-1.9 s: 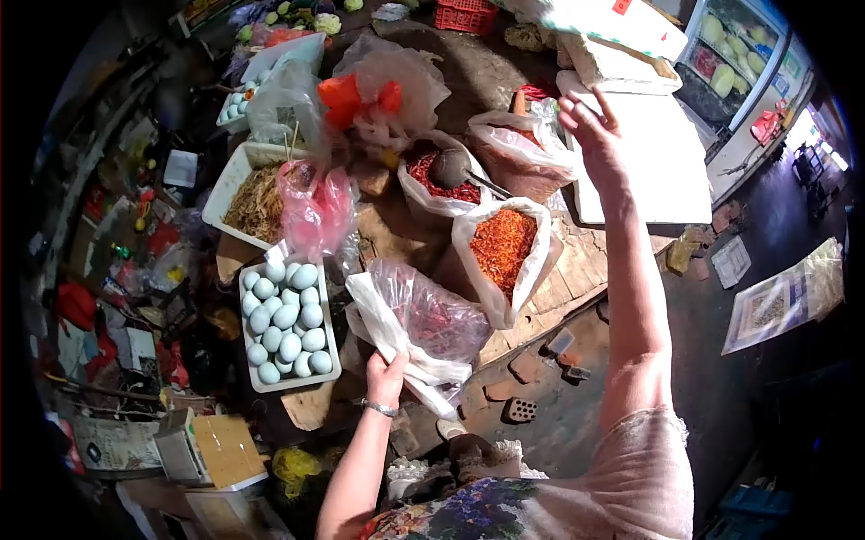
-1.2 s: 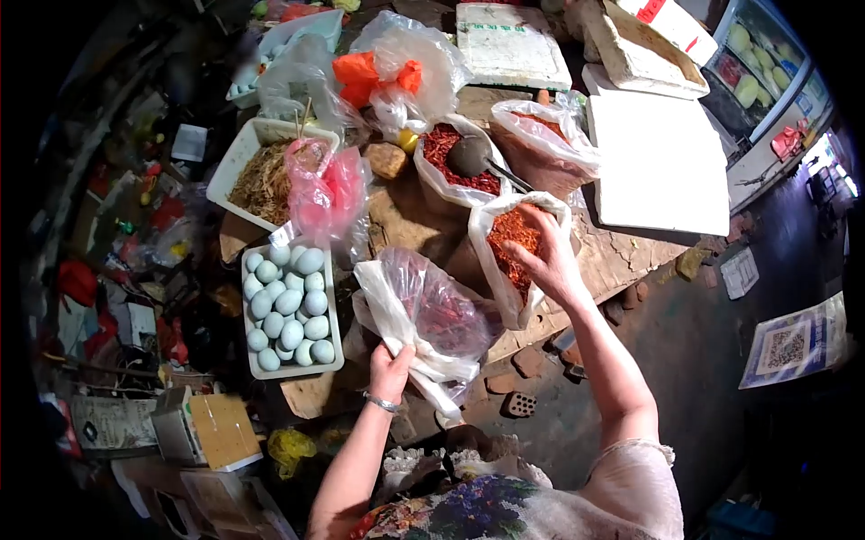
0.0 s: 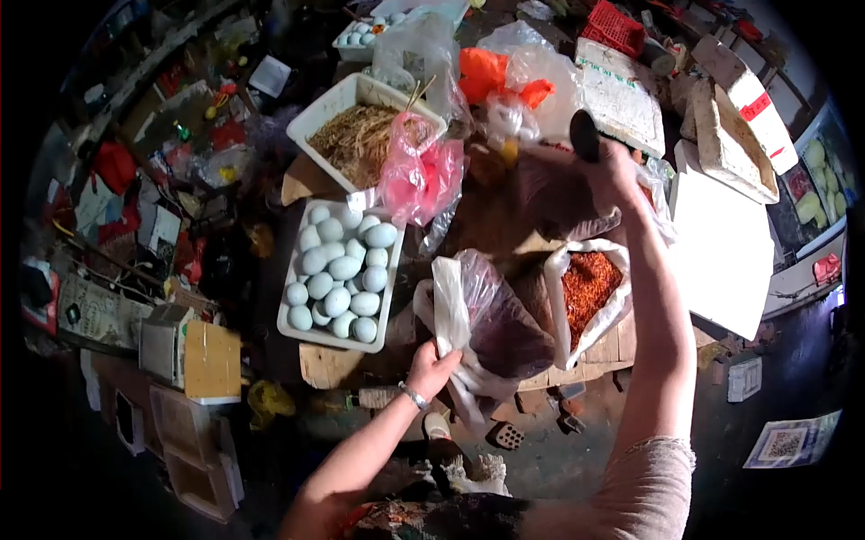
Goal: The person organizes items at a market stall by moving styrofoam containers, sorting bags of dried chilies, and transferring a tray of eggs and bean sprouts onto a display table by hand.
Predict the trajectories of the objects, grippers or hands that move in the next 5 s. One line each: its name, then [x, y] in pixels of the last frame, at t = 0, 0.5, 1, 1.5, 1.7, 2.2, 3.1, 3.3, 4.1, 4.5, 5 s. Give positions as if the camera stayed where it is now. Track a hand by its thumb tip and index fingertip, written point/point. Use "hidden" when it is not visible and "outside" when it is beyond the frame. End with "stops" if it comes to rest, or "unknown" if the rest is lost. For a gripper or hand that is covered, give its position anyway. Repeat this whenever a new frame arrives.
clear bag of dark dried chilies: [497, 324] [494, 325] [496, 369] [439, 424] [430, 419] [423, 428] outside outside outside hidden hidden
clear bag of dark dried chilies: hidden hidden [378, 415] [332, 471] [327, 465] [322, 469] outside hidden hidden hidden hidden
white bag of red dried chilies: [565, 189] [647, 301] [598, 456] [524, 457] [513, 460] [510, 455] outside outside outside outside [149, 537]
metal ladle: [585, 136] [730, 261] [663, 436] [581, 441] [565, 441] [560, 442] outside [289, 532] outside outside [136, 525]
left hand: [459, 352]/[457, 348] [458, 351]/[460, 340] [466, 407]/[470, 401] [408, 449]/[411, 443] [403, 447]/[406, 442] [394, 458]/[396, 454] outside outside outside unknown
right hand: [580, 162]/[594, 157] [710, 287]/[723, 259] [648, 450]/[652, 442] [570, 452]/[573, 450] [556, 452]/[558, 448] [551, 451]/[554, 448] outside/[338, 536] outside/[299, 534] outside outside [144, 533]/[140, 527]

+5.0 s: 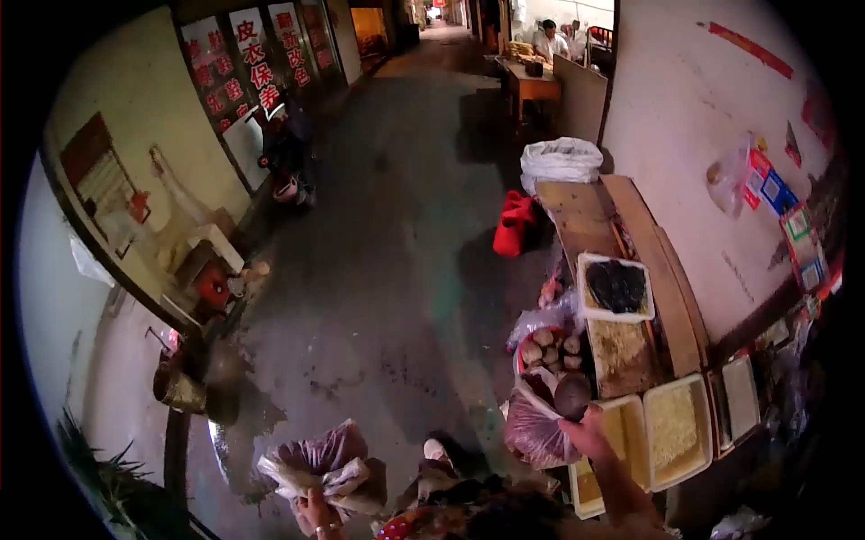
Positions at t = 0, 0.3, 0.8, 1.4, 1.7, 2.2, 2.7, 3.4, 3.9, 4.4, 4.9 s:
clear bag of dark dried chilies: [319, 459] [330, 337] [389, 219] [468, 146] [533, 132] [588, 162] [594, 192] [601, 187] [612, 168] [628, 171] [628, 171]
clear bag of dark dried chilies: hidden hidden [383, 294] [444, 211] [492, 182] [542, 185] [551, 229] stops
white bag of red dried chilies: [541, 421] [527, 331] [542, 232] [565, 180] [596, 199] [606, 216] [611, 198] [608, 176] stops
metal ladle: [572, 397] [568, 340] [565, 255] [592, 204] [615, 224] [607, 234] [612, 222] hidden hidden hidden hidden
left hand: [309, 487]/[303, 480] [312, 356]/[308, 352] [376, 223]/[373, 224] [457, 144]/[456, 143] [520, 127]/[521, 127] [575, 153]/[575, 155] [580, 182]/[580, 183] [596, 178]/[598, 173] [596, 157]/[599, 159] [618, 155]/[619, 156] [621, 155]/[622, 158]
right hand: [563, 422]/[569, 408] [551, 349]/[557, 344] [552, 245]/[558, 245] [580, 189]/[582, 192] [603, 208]/[610, 212] [601, 221]/[609, 227] [612, 207]/[622, 214] [608, 192]/[610, 198] [635, 169]/[632, 170] [646, 182]/[643, 182] [641, 180]/[640, 183]

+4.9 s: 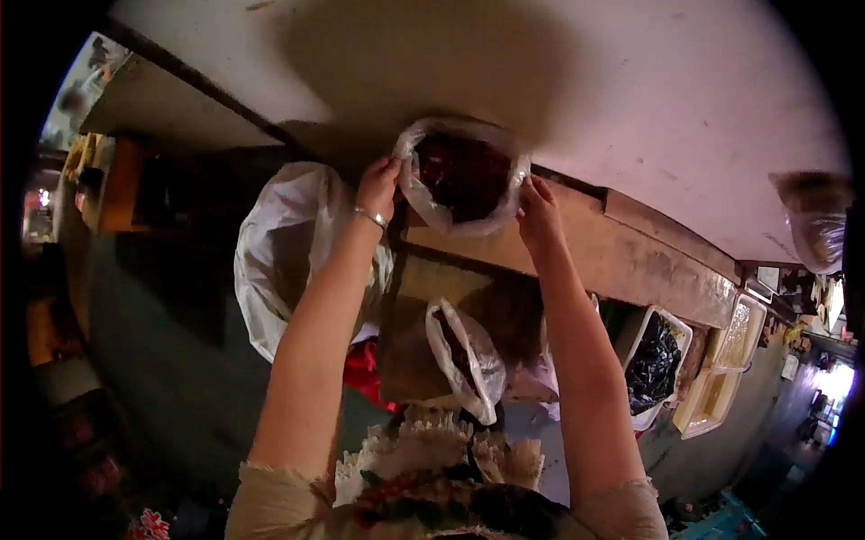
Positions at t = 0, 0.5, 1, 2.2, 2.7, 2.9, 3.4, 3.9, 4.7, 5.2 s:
clear bag of dark dried chilies: [465, 358] [463, 354] [457, 359] [443, 284] [442, 286] [442, 286] [442, 286] [442, 286] [442, 286] [430, 289]
white bag of red dried chilies: [539, 364] [539, 364] [539, 364] [539, 364] [574, 339] [574, 343] [549, 386] [431, 377] [427, 379] [434, 377]
metal ladle: hidden [578, 333] [578, 333] [578, 333] [578, 334] [585, 339] [597, 380] [477, 403] [488, 360] [435, 300]
left hand: [395, 157]/[399, 154] [447, 341]/[422, 325] [401, 365]/[402, 361] [386, 266]/[390, 260] [537, 350]/[529, 335] [549, 338]/[538, 326] [497, 398]/[497, 390] [372, 366]/[373, 359] [367, 347]/[373, 348] [398, 307]/[392, 301]
right hand: [531, 180]/[522, 177] [482, 380]/[493, 360] [512, 347]/[509, 351] [522, 287]/[518, 283] [578, 361]/[595, 347] [586, 365]/[593, 354] [597, 399]/[596, 385] [495, 412]/[487, 398] [509, 371]/[508, 347] [453, 282]/[436, 268]

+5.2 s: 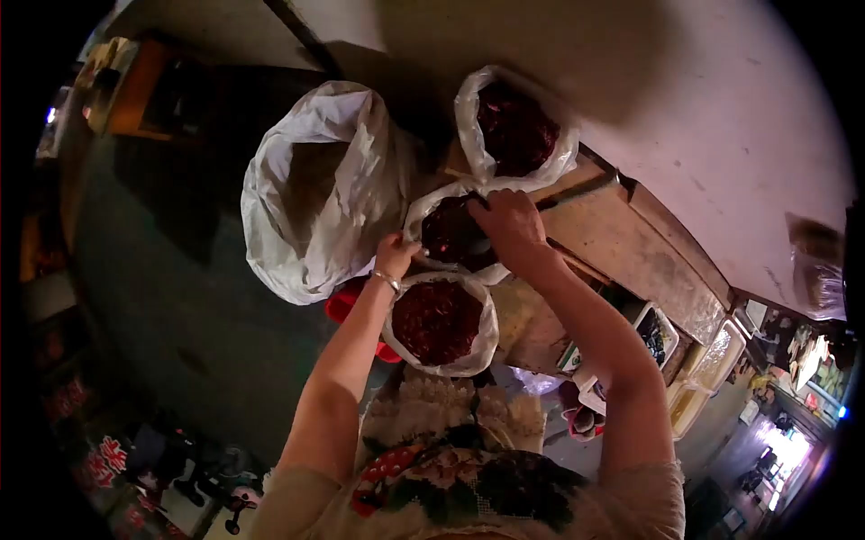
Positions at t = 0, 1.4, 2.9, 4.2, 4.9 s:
clear bag of dark dried chilies: [456, 232] [491, 248] [491, 248] hidden hidden
metal ladle: [476, 238] [525, 329] hidden hidden hidden
left hand: [418, 244]/[411, 237] [489, 414]/[501, 399] [574, 507]/[577, 502] [667, 487]/[667, 483] [718, 457]/[718, 453]
right hand: [494, 225]/[480, 208] [542, 468]/[545, 457] outside outside/[599, 538] [674, 501]/[673, 498]

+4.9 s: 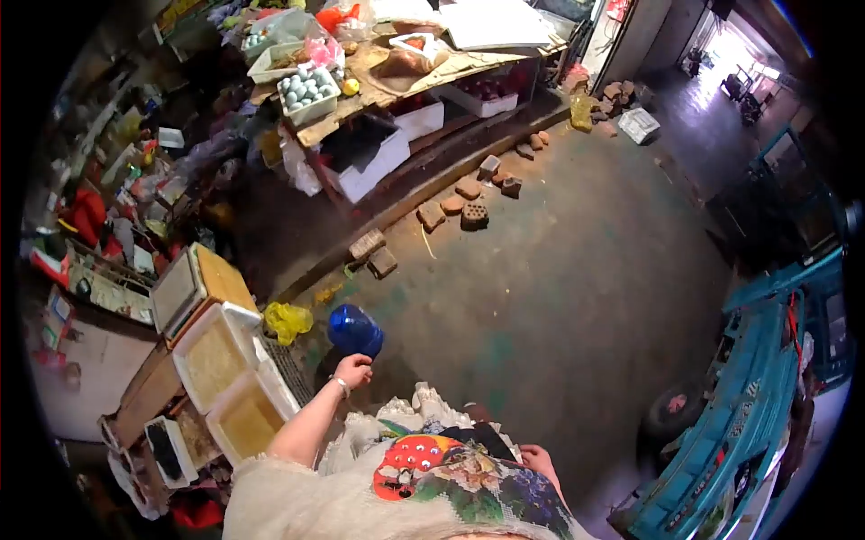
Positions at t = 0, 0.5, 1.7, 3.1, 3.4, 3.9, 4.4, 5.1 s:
bag of orange chili flakes: [412, 57] [412, 57] [412, 57] [413, 65] [413, 65] [418, 74] [414, 71] [413, 175]
clear bag of chili powder: [419, 27] [419, 27] [419, 27] [419, 27] [419, 27] [415, 25] [421, 27] [439, 82]
left hand: [368, 371]/[371, 364] [401, 327]/[400, 322] [387, 83]/[384, 84] [415, 45]/[418, 47] [415, 50]/[416, 52] [417, 59]/[415, 61] [414, 53]/[413, 55] [417, 157]/[404, 160]
right hand: [522, 453]/[521, 448] [599, 324]/[597, 320] [453, 64]/[451, 64] [426, 48]/[419, 47] [428, 44]/[419, 45] [416, 17]/[424, 1] [423, 8]/[422, 7] [434, 48]/[430, 46]

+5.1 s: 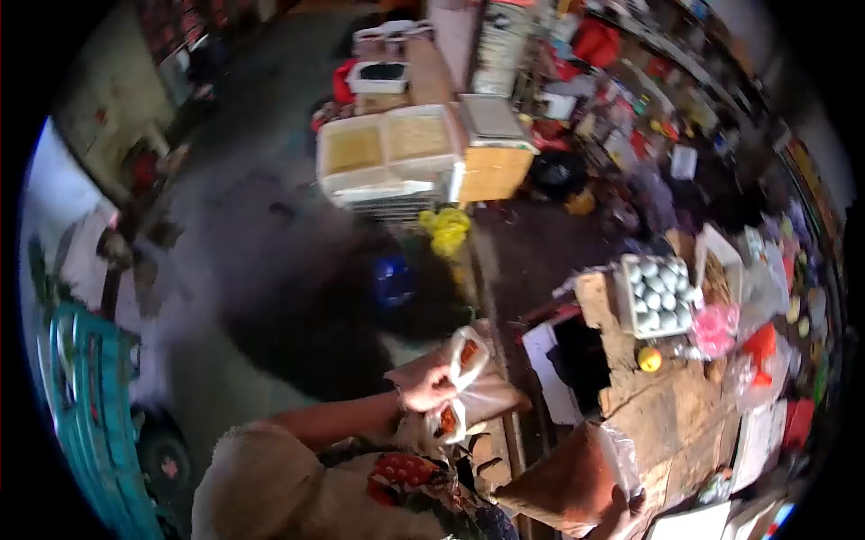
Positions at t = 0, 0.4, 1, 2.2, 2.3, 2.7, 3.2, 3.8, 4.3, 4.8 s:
bag of orange chili flakes: [457, 386] [254, 351] [203, 384] [195, 150] [200, 141] [221, 104] [262, 70] [323, 39] [350, 35] [371, 32]
clear bag of chili powder: [581, 479] [476, 432] [336, 232] [284, 76] [288, 75] [295, 58] [328, 35] [416, 31] stops
left hand: [452, 391]/[459, 375] [236, 355]/[237, 347] [184, 372]/[187, 376] [205, 138]/[206, 142] [211, 130]/[212, 134] [223, 97]/[224, 100] [253, 66]/[254, 68] [315, 35]/[316, 38] [344, 32]/[346, 34] [371, 30]/[374, 32]
right hand: [623, 488]/[638, 483] [516, 428]/[521, 416] [332, 192]/[336, 189] [282, 57]/[287, 53] [286, 57]/[292, 53] [295, 39]/[301, 40] [332, 18]/[336, 18] [413, 16]/[418, 15] [405, 18]/[412, 17] [368, 30]/[372, 30]

